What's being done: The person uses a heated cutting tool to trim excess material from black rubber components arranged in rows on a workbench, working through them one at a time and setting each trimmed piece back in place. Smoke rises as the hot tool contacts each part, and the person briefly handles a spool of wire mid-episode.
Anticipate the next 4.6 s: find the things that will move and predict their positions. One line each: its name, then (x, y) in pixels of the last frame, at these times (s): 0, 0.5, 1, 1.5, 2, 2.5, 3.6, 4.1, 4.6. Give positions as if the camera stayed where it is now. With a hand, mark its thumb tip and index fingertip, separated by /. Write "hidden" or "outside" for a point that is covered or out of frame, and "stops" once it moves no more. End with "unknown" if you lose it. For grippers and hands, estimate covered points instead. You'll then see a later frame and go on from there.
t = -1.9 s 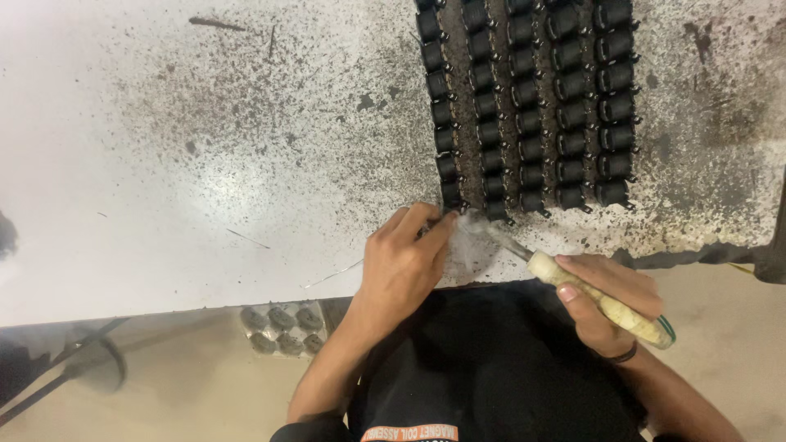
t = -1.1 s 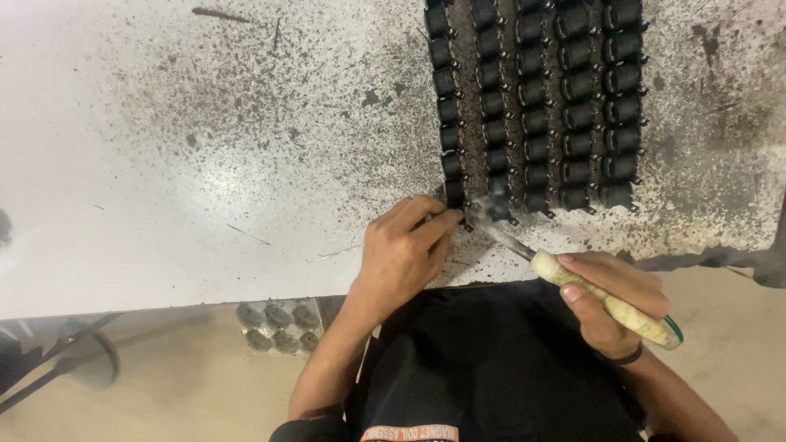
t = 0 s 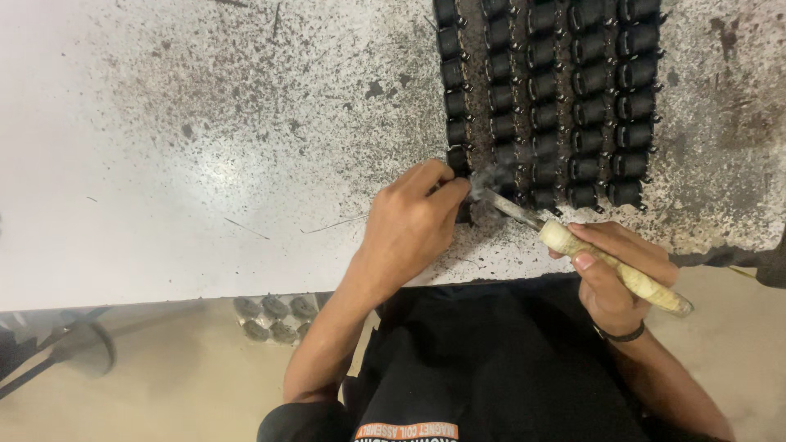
soldering iron with cream handle: (585, 254) (583, 256) (583, 261) (592, 255) (629, 248) (589, 232) (598, 230) (618, 224) (588, 201)
thin solder wire: (354, 220) (353, 243) (357, 240) (359, 239) (343, 241) (356, 228) (364, 239) (361, 219) (358, 198)
left hand: (454, 197)/(463, 187) (453, 210)/(463, 191) (448, 207)/(464, 184) (455, 201)/(463, 187) (452, 200)/(455, 186) (451, 174)/(459, 160) (453, 179)/(462, 160) (451, 173)/(459, 160) (451, 151)/(462, 132)
right hand: (581, 255)/(575, 229) (573, 254)/(572, 225) (573, 262)/(576, 231) (585, 259)/(588, 223) (617, 251)/(619, 226) (583, 231)/(579, 201) (593, 229)/(595, 201) (616, 222)/(614, 198) (587, 205)/(582, 181)

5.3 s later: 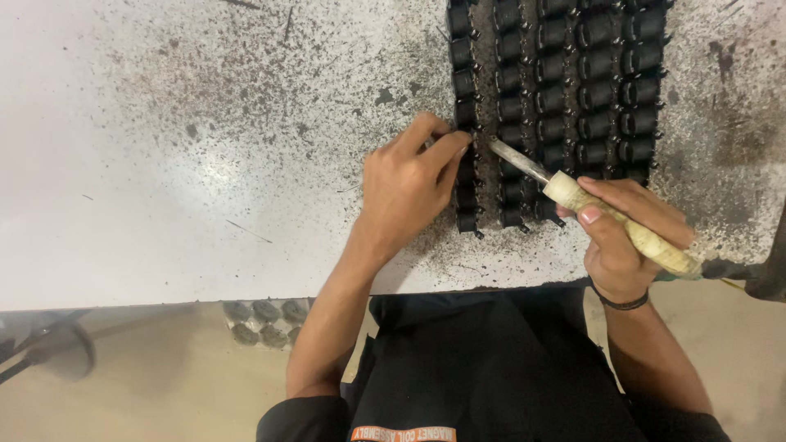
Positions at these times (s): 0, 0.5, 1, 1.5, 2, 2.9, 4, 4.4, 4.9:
soldering iron with cream handle: (592, 207) (589, 208) (586, 211) (588, 221) (593, 213) (601, 179) (598, 179) stops
thin solder wire: (356, 206) (474, 143) hidden hidden hidden (475, 108) hidden hidden hidden
left hand: (456, 146)/(463, 140) (455, 150)/(464, 140) (459, 148)/(468, 143) (465, 150)/(474, 137) (462, 146)/(468, 141) (450, 110)/(469, 94) (459, 117)/(471, 113) (461, 124)/(469, 114) (463, 117)/(467, 113)
right hand: (588, 208)/(584, 191) (586, 207)/(581, 187) (587, 210)/(588, 190) (584, 216)/(583, 193) (594, 211)/(592, 186) (599, 169)/(598, 154) (600, 168)/(621, 155) (599, 160)/(600, 148) (597, 166)/(593, 156)

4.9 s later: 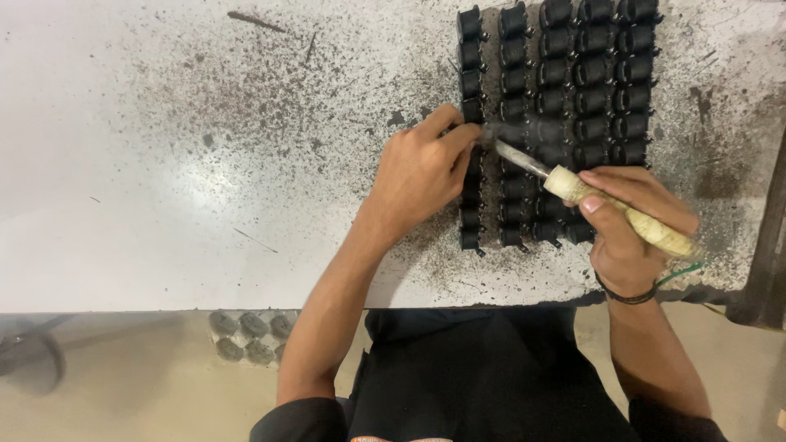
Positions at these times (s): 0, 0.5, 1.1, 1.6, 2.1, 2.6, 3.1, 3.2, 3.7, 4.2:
soldering iron with cream handle: (592, 199) (599, 169) (593, 161) (592, 163) (602, 158) (613, 156) (593, 138) (594, 136) (590, 135) (603, 126)
thin solder wire: hidden (496, 74) (484, 93) (478, 103) (477, 105) (477, 94) (476, 83) hidden hidden hidden
left hand: (466, 142)/(469, 138) (445, 106)/(466, 98) (458, 119)/(473, 107) (466, 129)/(470, 115) (459, 123)/(473, 108) (469, 118)/(473, 107) (458, 92)/(465, 82) (457, 99)/(467, 85) (469, 99)/(471, 86) (464, 98)/(472, 85)
right hand: (591, 192)/(587, 184) (609, 169)/(612, 159) (600, 163)/(622, 147) (600, 162)/(609, 153) (602, 157)/(615, 148) (621, 155)/(627, 143) (610, 137)/(620, 122) (605, 136)/(605, 126) (607, 136)/(613, 122) (622, 127)/(621, 115)

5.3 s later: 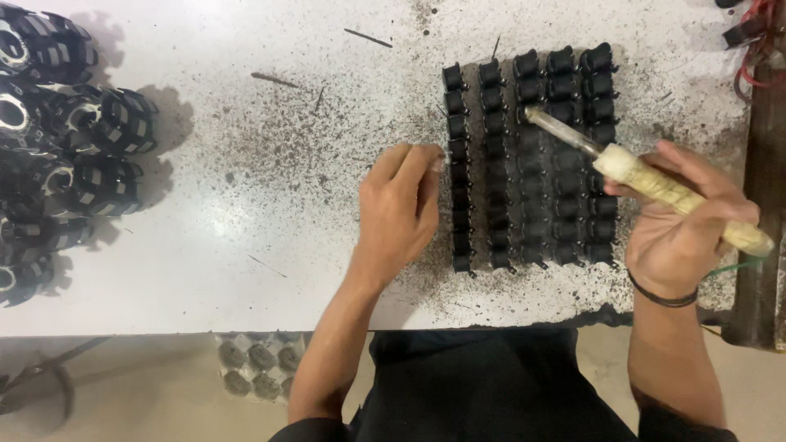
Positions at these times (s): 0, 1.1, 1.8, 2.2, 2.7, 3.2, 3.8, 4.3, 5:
soldering iron with cream handle: (641, 178) (548, 219) (609, 145) (575, 137) (569, 136) (568, 132) (575, 134) (568, 137) (567, 108)
thin solder wire: (442, 162) (501, 237) (451, 109) (457, 101) hidden hidden hidden hidden hidden
left hand: (431, 165)/(436, 157) (478, 249)/(486, 240) (406, 137)/(428, 112) (422, 127)/(443, 95) (439, 122)/(449, 99) (439, 122)/(442, 108) (443, 122)/(446, 97) (445, 127)/(447, 97) (435, 96)/(441, 76)
right hand: (713, 197)/(666, 152) (525, 229)/(538, 218) (620, 195)/(596, 132) (578, 135)/(564, 117) (571, 134)/(557, 115) (577, 125)/(558, 114) (574, 133)/(560, 117) (571, 133)/(558, 116) (571, 100)/(553, 83)

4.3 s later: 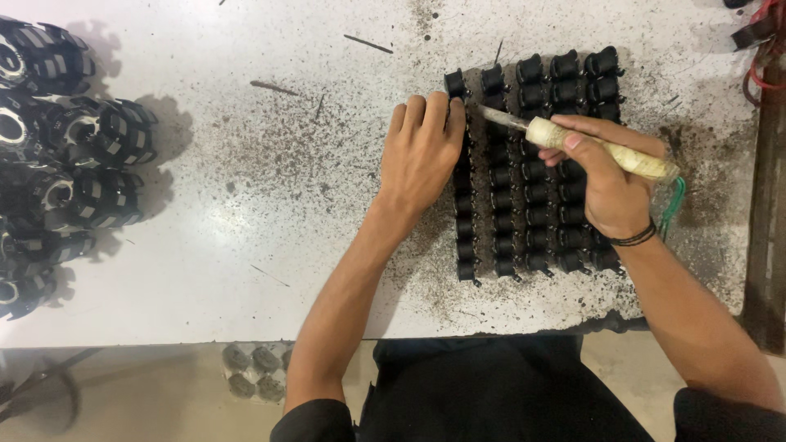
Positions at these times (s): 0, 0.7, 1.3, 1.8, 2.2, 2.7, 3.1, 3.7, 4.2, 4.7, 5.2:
soldering iron with cream handle: (572, 141) (572, 112) (568, 113) (572, 113) (570, 110) (576, 108) (623, 109) (600, 117) (603, 119) (600, 121) (595, 114)
thin solder wire: hidden hidden hidden hidden hidden hidden (458, 47) (482, 73) (480, 77) hidden hidden
left hand: (447, 131)/(448, 101) (437, 99)/(442, 80) (449, 93)/(446, 80) (446, 96)/(447, 82) (441, 101)/(447, 83) (442, 94)/(450, 74) (431, 73)/(443, 63) (450, 93)/(468, 72) (459, 82)/(468, 72) (454, 96)/(467, 82) (464, 97)/(477, 79)
right hand: (575, 137)/(562, 119) (575, 104)/(557, 87) (571, 104)/(553, 90) (574, 102)/(559, 86) (570, 103)/(555, 86) (582, 96)/(566, 79) (633, 109)/(612, 97) (608, 114)/(595, 103) (606, 114)/(593, 104) (598, 119)/(591, 103) (602, 108)/(587, 93)

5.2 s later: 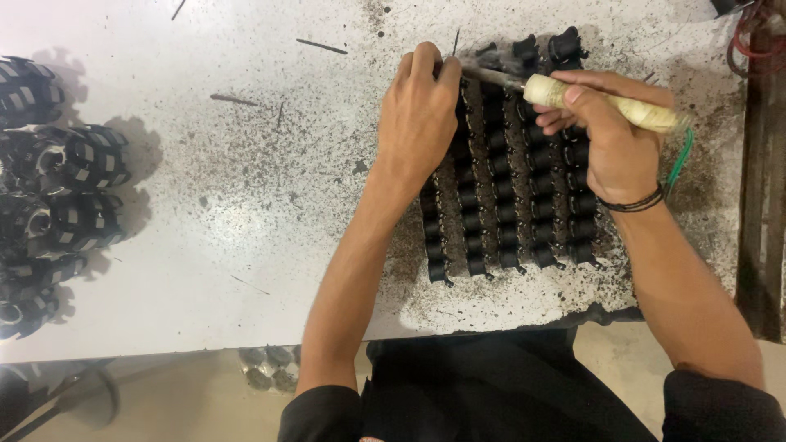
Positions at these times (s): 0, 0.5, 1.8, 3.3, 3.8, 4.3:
soldering iron with cream handle: (570, 97) (577, 91) (609, 99) (588, 124) (581, 124) (581, 119)
left hand: (436, 89)/(447, 68) (439, 86)/(451, 68) (454, 102)/(447, 86) (441, 101)/(442, 95) (449, 102)/(448, 96) (450, 101)/(451, 90)
right hand: (576, 90)/(560, 75) (587, 86)/(566, 78) (645, 104)/(615, 82) (603, 119)/(582, 113) (590, 114)/(578, 105) (594, 109)/(579, 102)

